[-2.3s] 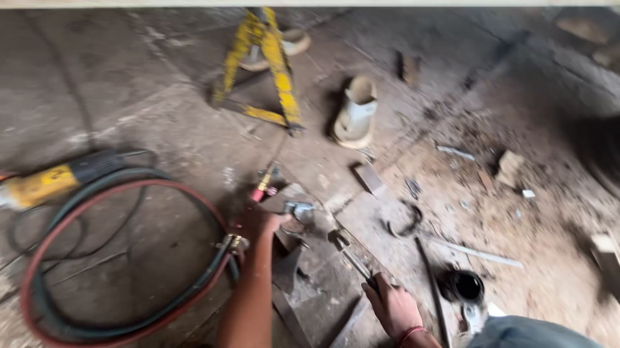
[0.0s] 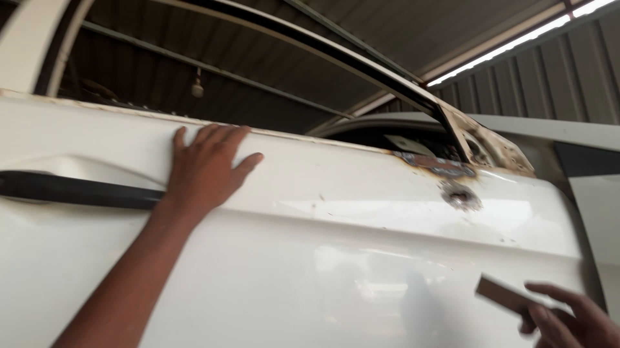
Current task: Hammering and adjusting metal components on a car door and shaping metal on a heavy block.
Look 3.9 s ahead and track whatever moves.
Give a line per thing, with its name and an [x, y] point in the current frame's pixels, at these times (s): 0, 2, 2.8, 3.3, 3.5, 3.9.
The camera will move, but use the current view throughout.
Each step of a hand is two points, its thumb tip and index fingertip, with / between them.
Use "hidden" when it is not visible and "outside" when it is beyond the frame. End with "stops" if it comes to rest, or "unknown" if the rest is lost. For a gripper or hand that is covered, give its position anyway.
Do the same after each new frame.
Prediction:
small rusty rectangular plate: [509, 296] [366, 162] [389, 169] [426, 171] [429, 174] [426, 182]
right hand: [536, 303]/[538, 289] [379, 161]/[380, 157] [405, 175]/[406, 167] [439, 177]/[438, 173] [439, 184]/[433, 173] [433, 185]/[429, 176]

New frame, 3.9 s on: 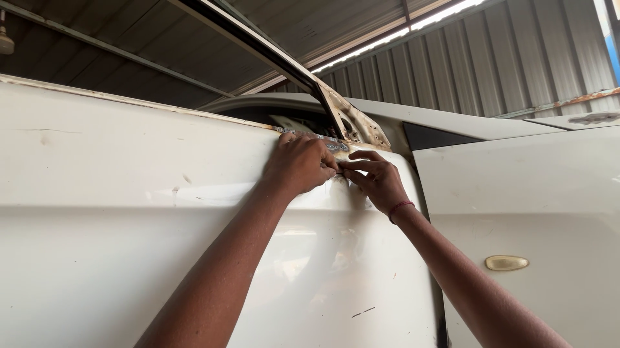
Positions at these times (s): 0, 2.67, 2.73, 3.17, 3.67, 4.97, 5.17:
claw hammer: hidden hidden [521, 337] [395, 174] [393, 181] [395, 177] [409, 186]
small rusty rectangular plate: [340, 170] [340, 154] [345, 146] [346, 150] [342, 143] [338, 139] [347, 150]
left hand: [333, 174]/[331, 173] [345, 154]/[324, 149] [350, 146]/[331, 139] [325, 147]/[331, 119] [329, 140]/[328, 112] [330, 140]/[327, 130] [336, 143]/[336, 136]

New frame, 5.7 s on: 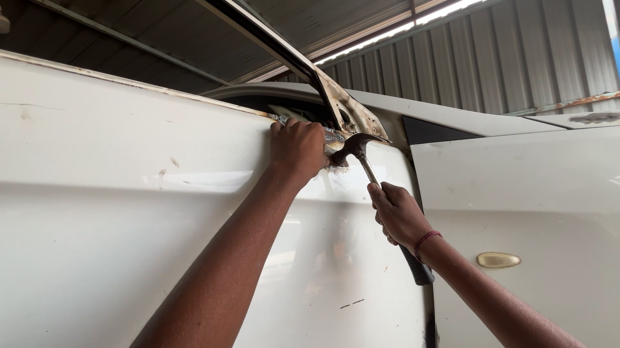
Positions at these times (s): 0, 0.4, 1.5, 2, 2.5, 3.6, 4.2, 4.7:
claw hammer: [379, 193] [378, 193] [436, 290] outside outside outside outside outside
small rusty rectangular plate: [332, 161] [329, 160] [365, 320] outside outside stops
left hand: [321, 161]/[316, 152] [318, 160]/[314, 153] outside/[326, 342] outside outside outside outside outside
right hand: [372, 184]/[377, 210] [369, 185]/[377, 211] [433, 302]/[421, 314] outside outside outside outside outside

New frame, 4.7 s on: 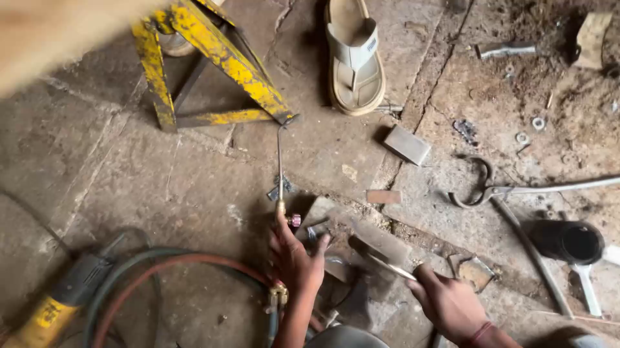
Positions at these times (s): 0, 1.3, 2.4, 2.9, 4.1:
claw hammer: [412, 277] [415, 255] [435, 258] [443, 238] [426, 223]
welded metal scrap piece: [317, 233] [320, 220] [333, 253] [346, 254] [348, 276]
left hand: [328, 230]/[272, 207] [331, 218]/[305, 219] [348, 240]/[290, 217] [346, 229]/[334, 217] [338, 242]/[334, 241]
right hand: [404, 281]/[411, 272] [413, 267]/[420, 260] [437, 276]/[441, 272] [437, 247]/[446, 245] [421, 254]/[438, 258]

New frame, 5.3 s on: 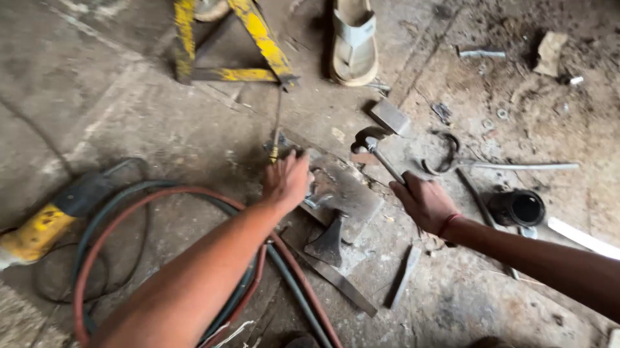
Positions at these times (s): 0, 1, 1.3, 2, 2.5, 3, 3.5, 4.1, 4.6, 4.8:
claw hammer: [400, 181] [433, 316] stops
welded metal scrap piece: [319, 190] [343, 209] stops
long silver metal strip: [589, 241] [589, 241] outside [580, 258] [494, 262] [475, 255] [468, 250] [461, 245] [452, 243] [456, 246]
left hand: [303, 177]/[300, 163] [320, 185]/[312, 174] [318, 177]/[317, 174] [329, 174]/[331, 172] [320, 164]/[322, 176] [312, 169]/[312, 179] [317, 178]/[322, 181] [324, 186]/[326, 179] [321, 188]/[314, 181] [322, 186]/[326, 180]
right hand: [392, 189]/[405, 199] [444, 326]/[439, 306] [527, 244]/[524, 241] [545, 268]/[541, 253] [410, 231]/[408, 232] [355, 194]/[356, 191] [352, 192]/[350, 188] [338, 195]/[344, 194] [367, 213]/[372, 211] [367, 210]/[365, 207]

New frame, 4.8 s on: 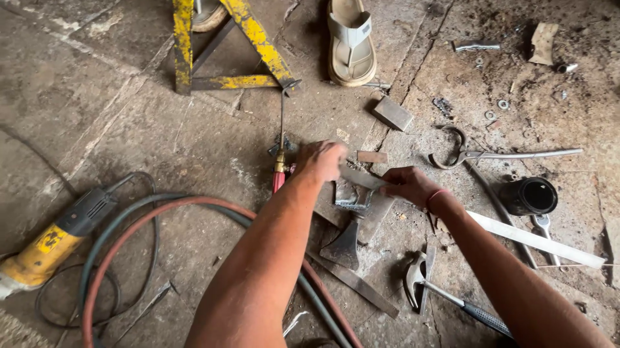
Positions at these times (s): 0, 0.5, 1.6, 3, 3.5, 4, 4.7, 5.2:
long silver metal strip: [475, 219] [474, 206] [491, 212] [489, 168] [460, 150] [452, 132] [450, 137] [450, 140]
flat steel chisel: [427, 276] [427, 276] [427, 276] [427, 276] [427, 276] [427, 276] [423, 265] [433, 228]
left hand: [333, 170]/[336, 164] [349, 162]/[350, 167] [357, 159]/[360, 159] [341, 169]/[348, 170] [339, 171]/[342, 177] [343, 174]/[344, 178] [337, 172]/[333, 179] [339, 171]/[335, 179]
right hand: [382, 191]/[379, 187] [381, 184]/[380, 183] [383, 185]/[385, 189] [383, 177]/[384, 176] [381, 178]/[388, 175] [383, 163]/[382, 166] [416, 260]/[431, 260] [429, 236]/[440, 234]

